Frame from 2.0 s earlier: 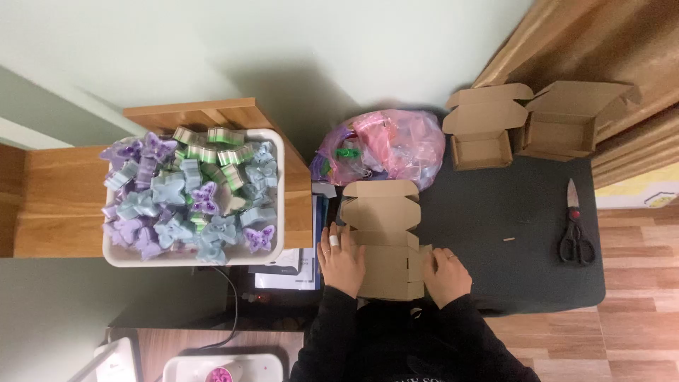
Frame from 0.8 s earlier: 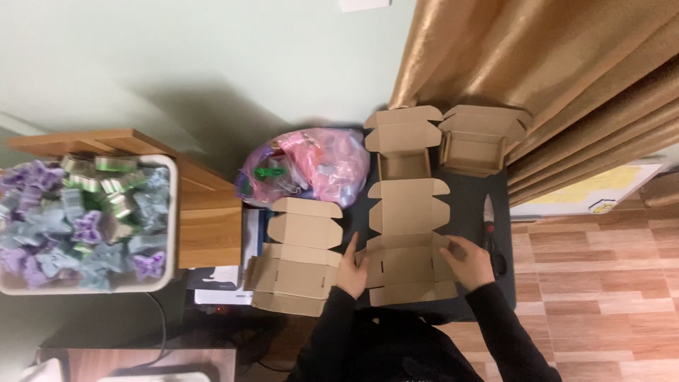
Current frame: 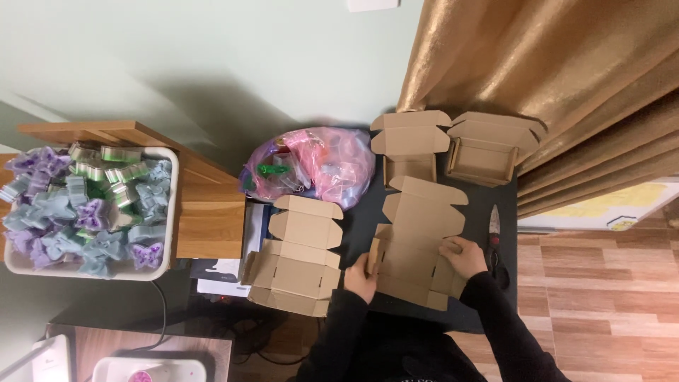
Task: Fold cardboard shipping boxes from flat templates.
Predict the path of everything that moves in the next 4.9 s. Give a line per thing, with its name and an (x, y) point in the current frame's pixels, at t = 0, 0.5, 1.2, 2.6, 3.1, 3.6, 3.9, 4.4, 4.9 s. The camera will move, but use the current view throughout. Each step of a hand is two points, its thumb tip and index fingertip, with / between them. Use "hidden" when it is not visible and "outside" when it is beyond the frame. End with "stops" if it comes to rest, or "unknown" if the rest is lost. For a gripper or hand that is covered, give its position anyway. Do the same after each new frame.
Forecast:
brown cardboard box template: (417, 244) (420, 246) (413, 245) (418, 265) (417, 261) (410, 247) (406, 239) (404, 238) (410, 239)
left hand: (375, 264)/(371, 253) (384, 258)/(376, 235) (380, 261)/(371, 237) (388, 350)/(392, 266) (397, 331)/(383, 266) (395, 285)/(368, 247) (383, 267)/(362, 243) (375, 256)/(362, 240) (400, 269)/(377, 237)
right hand: (441, 249)/(445, 241) (443, 247)/(446, 241) (455, 237)/(436, 234) (441, 246)/(434, 235) (446, 244)/(433, 234) (445, 227)/(440, 210) (466, 225)/(436, 229) (462, 248)/(437, 240) (430, 241)/(431, 240)

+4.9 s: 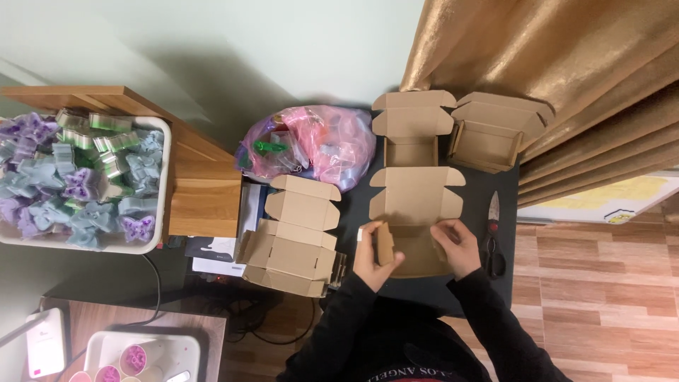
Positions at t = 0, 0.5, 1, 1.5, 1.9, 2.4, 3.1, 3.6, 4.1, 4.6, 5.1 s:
brown cardboard box template: (414, 226) (412, 222) (412, 224) (417, 228) (420, 232) (418, 228) (411, 220) (412, 219) (405, 222) (398, 228) (415, 218)
left hand: (403, 256)/(381, 223) (407, 277)/(378, 219) (406, 278)/(379, 222) (406, 277)/(385, 226) (411, 275)/(392, 231) (408, 277)/(389, 226) (398, 274)/(375, 212) (395, 257)/(364, 215) (381, 243)/(371, 216) (372, 242)/(358, 218) (405, 284)/(377, 210)
right hand: (434, 229)/(435, 228) (434, 233)/(439, 219) (430, 238)/(436, 219) (433, 244)/(440, 221) (434, 245)/(445, 217) (430, 234)/(430, 223) (429, 241)/(439, 215) (424, 243)/(436, 219) (422, 237)/(433, 211) (419, 242)/(428, 217) (434, 240)/(434, 223)

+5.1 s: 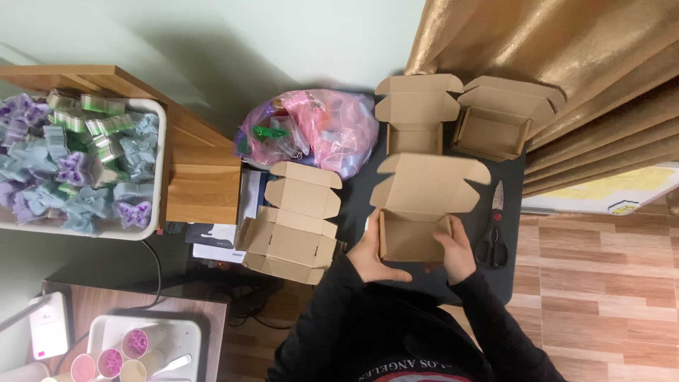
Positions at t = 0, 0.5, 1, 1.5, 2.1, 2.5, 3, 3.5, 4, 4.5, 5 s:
brown cardboard box template: (420, 211) (422, 218) (414, 211) (413, 205) (388, 217) (395, 207) (415, 143) (410, 130) (416, 134) (422, 120) (422, 120)
left hand: (409, 278)/(382, 203) (416, 273)/(392, 212) (411, 266)/(387, 212) (409, 256)/(374, 191) (379, 243)/(360, 199) (379, 243)/(351, 180) (406, 179)/(371, 128) (411, 171)/(372, 127) (408, 171)/(370, 130) (407, 176)/(369, 139) (328, 212)/(316, 195)
right hand: (438, 233)/(438, 216) (450, 227)/(444, 209) (423, 257)/(441, 208) (434, 235)/(454, 197) (434, 229)/(425, 207) (432, 216)/(434, 205) (435, 167)/(436, 156) (429, 162)/(429, 157) (427, 177)/(436, 160) (427, 177)/(432, 163) (358, 227)/(357, 219)

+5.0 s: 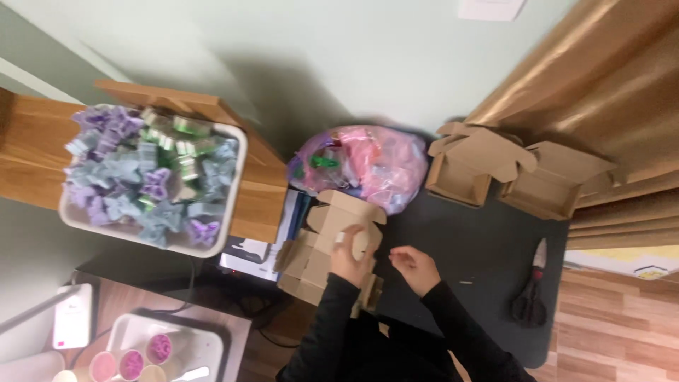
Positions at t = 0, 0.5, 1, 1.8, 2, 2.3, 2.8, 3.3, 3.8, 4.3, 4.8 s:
brown cardboard box template: (331, 249) (336, 256) (336, 254) (428, 255) (451, 264) (464, 270) (468, 268) (469, 277) (483, 275) (484, 283) (480, 297)
left hand: (372, 244)/(361, 226) (308, 254)/(295, 235) (307, 255)/(298, 246) (378, 272)/(373, 234) (410, 275)/(398, 241) (412, 279)/(409, 250) (416, 293)/(419, 260) (417, 287)/(426, 262) (427, 320)/(414, 247) (441, 314)/(436, 255) (436, 323)/(455, 291)
right hand: (394, 260)/(392, 252) (372, 283)/(385, 295) (386, 282)/(388, 288) (498, 281)/(500, 290) (511, 290)/(510, 280) (504, 294)/(504, 277) (505, 290)/(502, 274) (507, 276)/(497, 280) (520, 292)/(510, 263) (523, 298)/(503, 269) (520, 306)/(494, 277)

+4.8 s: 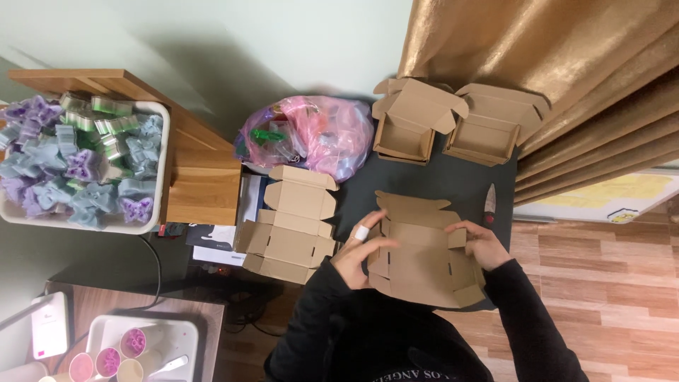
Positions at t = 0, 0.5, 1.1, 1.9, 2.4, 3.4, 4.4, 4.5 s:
brown cardboard box template: (419, 246) (416, 237) (414, 226) (410, 230) stops
left hand: (384, 279)/(395, 244) (386, 283)/(369, 238) (388, 261)/(363, 219) (386, 274)/(371, 221) (386, 263)/(366, 220) (377, 286)/(360, 246) (377, 276)/(371, 266) (375, 278)/(370, 269)
right hand: (472, 256)/(447, 232) (470, 253)/(448, 230) (451, 237)/(446, 217) (466, 260)/(443, 242) (449, 285)/(438, 248) (468, 255)/(462, 253) stops

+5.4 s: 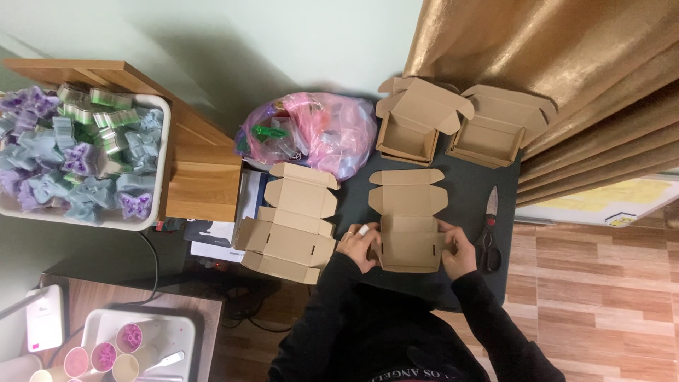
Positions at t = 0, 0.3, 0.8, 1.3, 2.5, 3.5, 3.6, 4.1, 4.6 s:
brown cardboard box template: (410, 222) (408, 223) (413, 226) (414, 225) (411, 221) (413, 221) (413, 220) (411, 219) (428, 218)
left hand: (372, 261)/(377, 242) (375, 258)/(376, 215) (379, 246)/(380, 228) (398, 269)/(391, 224) (394, 265)/(390, 228) (397, 260)/(377, 219) (398, 260)/(377, 218) (399, 257)/(380, 221) (404, 254)/(396, 222)
right hand: (447, 250)/(446, 239) (447, 252)/(433, 225) (433, 241)/(436, 239) (435, 242)/(431, 234) (442, 243)/(444, 235) (427, 248)/(450, 220) (423, 247)/(451, 218) (431, 240)/(442, 225) (438, 231)/(448, 220)

